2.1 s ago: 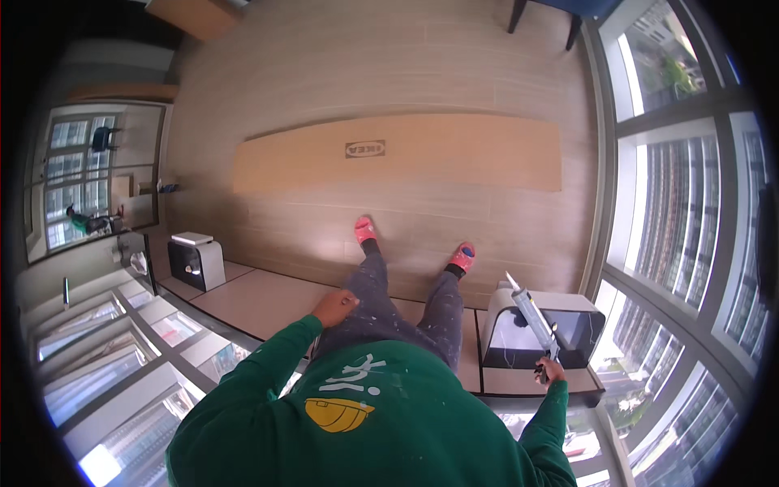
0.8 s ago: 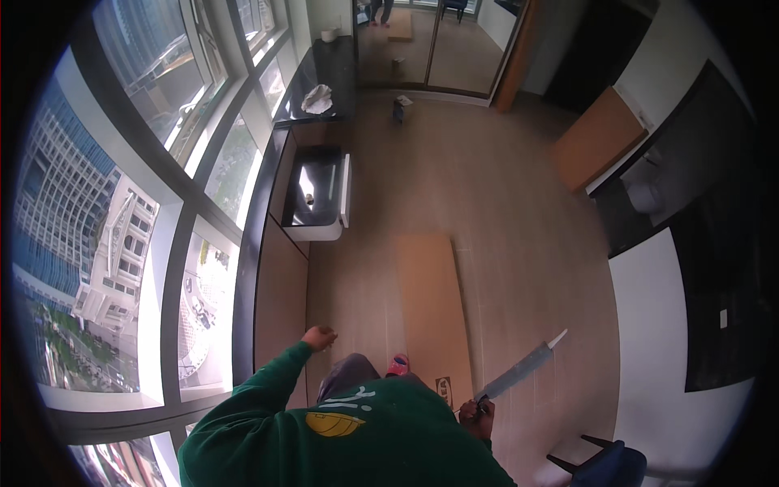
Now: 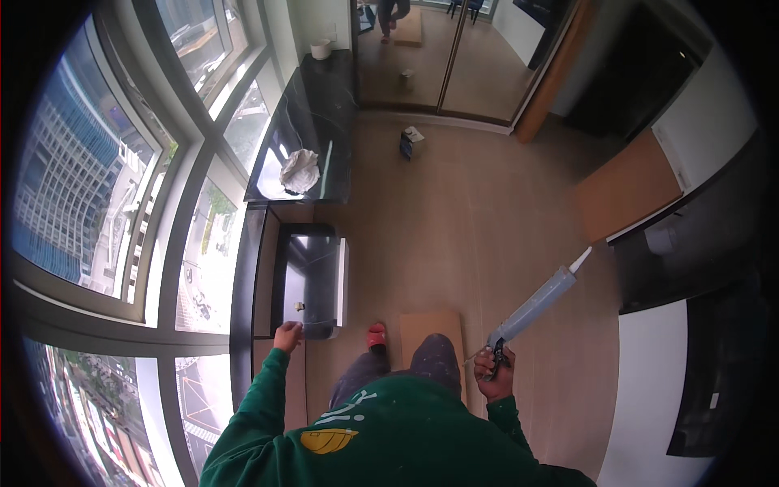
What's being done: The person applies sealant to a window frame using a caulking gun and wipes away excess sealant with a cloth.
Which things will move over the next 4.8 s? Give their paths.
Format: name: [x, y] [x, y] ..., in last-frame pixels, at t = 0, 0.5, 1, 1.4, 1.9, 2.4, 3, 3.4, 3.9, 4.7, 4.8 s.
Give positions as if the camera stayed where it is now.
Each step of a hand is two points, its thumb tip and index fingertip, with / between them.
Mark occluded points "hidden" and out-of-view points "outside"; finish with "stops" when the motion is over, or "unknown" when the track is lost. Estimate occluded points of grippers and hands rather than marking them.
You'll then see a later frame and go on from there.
grey caulking gun with sealant tube: [532, 309] [558, 188] [489, 92] [433, 57] [401, 71] [400, 58] [373, 71] [325, 69] [292, 81] [265, 145] [269, 152]
round stained white rag: [299, 170] [299, 170] [291, 183] [300, 174] [295, 163] [351, 55] [328, 106] [301, 138] [295, 140] stops
left hand: [299, 323]/[301, 325] [309, 185]/[311, 190] [285, 193]/[286, 198] [296, 187]/[299, 192] [292, 177]/[286, 185] [345, 72]/[346, 68] [328, 124]/[323, 125] [307, 152]/[299, 156] [248, 185]/[239, 192] stops
right hand: [508, 348]/[493, 351] [528, 216]/[521, 207] [501, 120]/[498, 121] [460, 65]/[456, 69] [430, 67]/[429, 71] [428, 51]/[428, 54] [396, 53]/[387, 54] [346, 49]/[344, 54] [307, 62]/[300, 63] [268, 127]/[266, 127] [269, 135]/[267, 137]

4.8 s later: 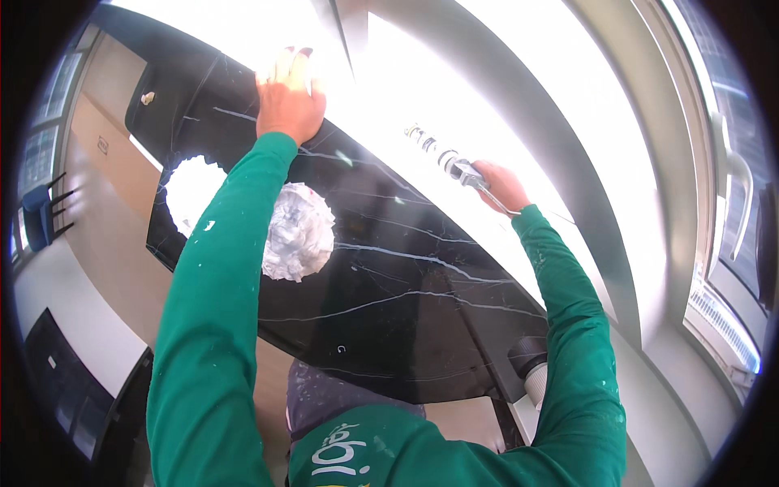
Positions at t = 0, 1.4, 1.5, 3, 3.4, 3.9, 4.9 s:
grey caulking gun with sealant tube: [441, 155] [398, 142] [396, 142] [394, 138] [395, 138] [396, 141] [410, 152]
right hand: [478, 181]/[476, 174] [429, 167]/[427, 161] [428, 167]/[427, 162] [422, 163]/[424, 162] [422, 164]/[425, 162] [423, 165]/[425, 162] [438, 177]/[440, 176]

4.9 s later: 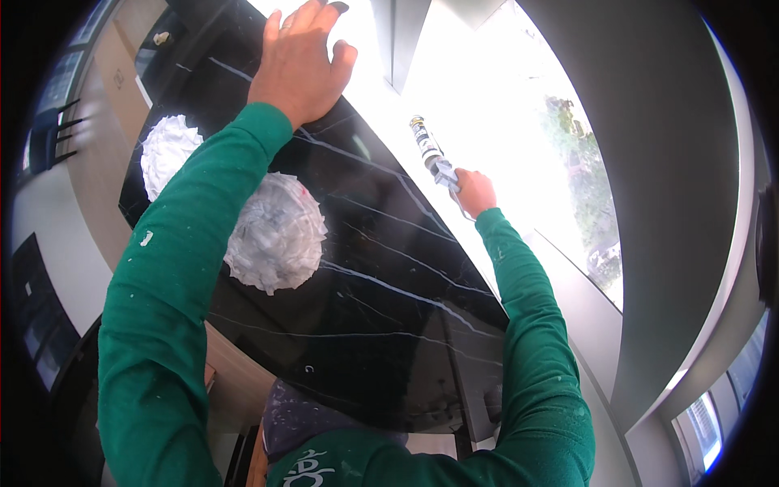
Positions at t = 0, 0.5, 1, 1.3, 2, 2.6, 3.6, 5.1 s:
grey caulking gun with sealant tube: [430, 150] [442, 165] [451, 177] [457, 186] [469, 205] [482, 225] [492, 241] [425, 145]
right hand: [455, 184]/[458, 183] [466, 199]/[470, 197] [474, 214]/[479, 211] [480, 223]/[484, 221] [490, 242]/[494, 238] [500, 260]/[504, 257] [507, 275]/[512, 273] [448, 179]/[451, 174]

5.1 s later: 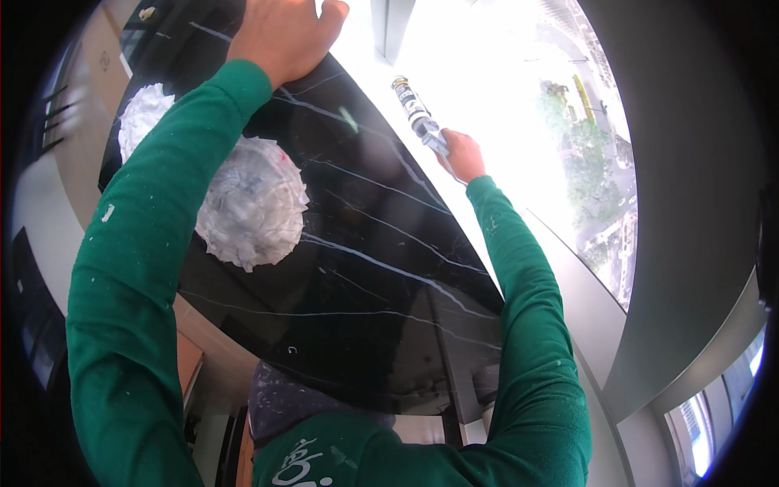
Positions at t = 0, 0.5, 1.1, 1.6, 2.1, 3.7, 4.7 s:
grey caulking gun with sealant tube: [416, 112] [415, 107] [414, 114] [430, 132] [440, 143] hidden [455, 168]
left hand: [327, 2]/outside [329, 2]/outside [328, 3]/outside [326, 4]/outside [335, 3]/outside outside outside
right hand: [441, 148]/[444, 143] [438, 142]/[440, 138] [440, 150]/[442, 148] [455, 170]/[457, 168] [462, 182]/[465, 179] [468, 139]/[470, 135] [472, 199]/[477, 197]

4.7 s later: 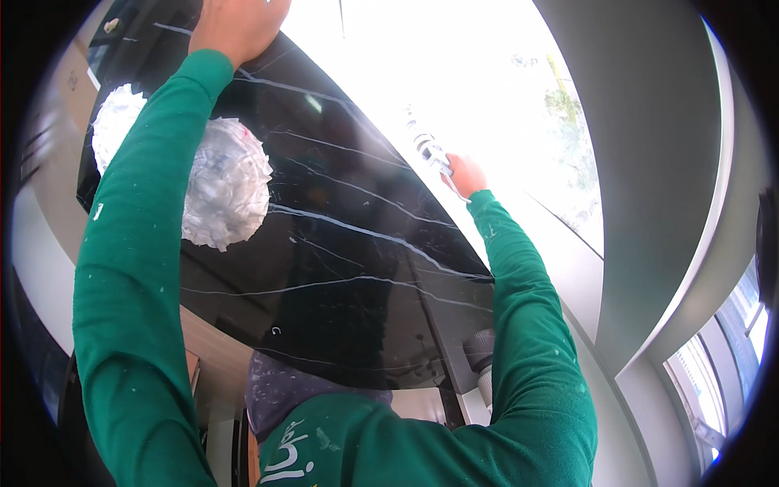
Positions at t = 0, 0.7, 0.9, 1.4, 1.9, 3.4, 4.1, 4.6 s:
grey caulking gun with sealant tube: [424, 142] [424, 149] [417, 137] [418, 139] [414, 130] [422, 146] [474, 169] [485, 251]
right hand: [444, 171]/[448, 168] [450, 175]/[453, 175] [443, 168]/[446, 164] [442, 172]/[447, 168] [439, 166]/[444, 163] [451, 178]/[453, 174] [494, 218]/[498, 213] [468, 337]/[473, 322]

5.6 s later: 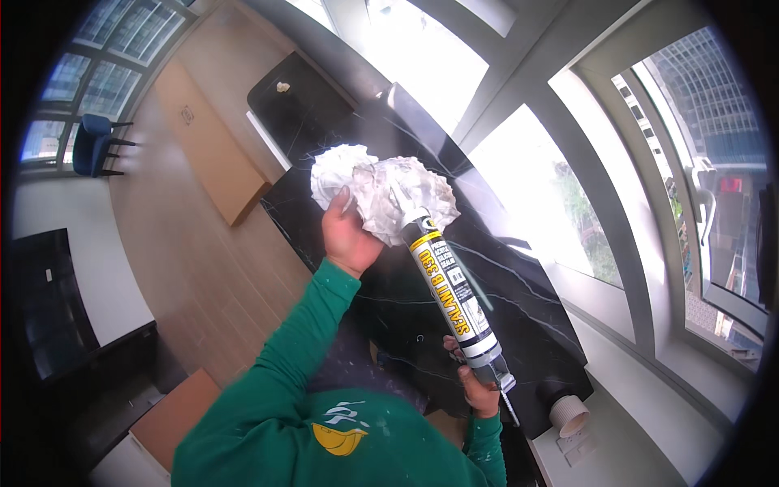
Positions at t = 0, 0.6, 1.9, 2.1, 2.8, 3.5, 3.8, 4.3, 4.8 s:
grey caulking gun with sealant tube: [453, 292] [384, 264] [386, 228] [384, 230] [369, 244] [383, 232] stops
round stained white rag: [402, 198] [336, 178] [361, 178] stops
left hand: [358, 190]/[379, 169] [313, 178]/[302, 166] [342, 142]/[345, 117] [399, 104]/[403, 84] [430, 98]/[429, 82] [434, 91]/[431, 79] [441, 98]/[440, 85] [436, 96]/[431, 82] [438, 94]/[431, 78]
right hand: [457, 368]/[459, 340] [410, 335]/[402, 324] [399, 279]/[384, 280] [386, 281]/[371, 289] [378, 289]/[364, 310] [543, 224]/[518, 214] [502, 205]/[501, 188] [460, 192]/[456, 171] [458, 187]/[456, 166]

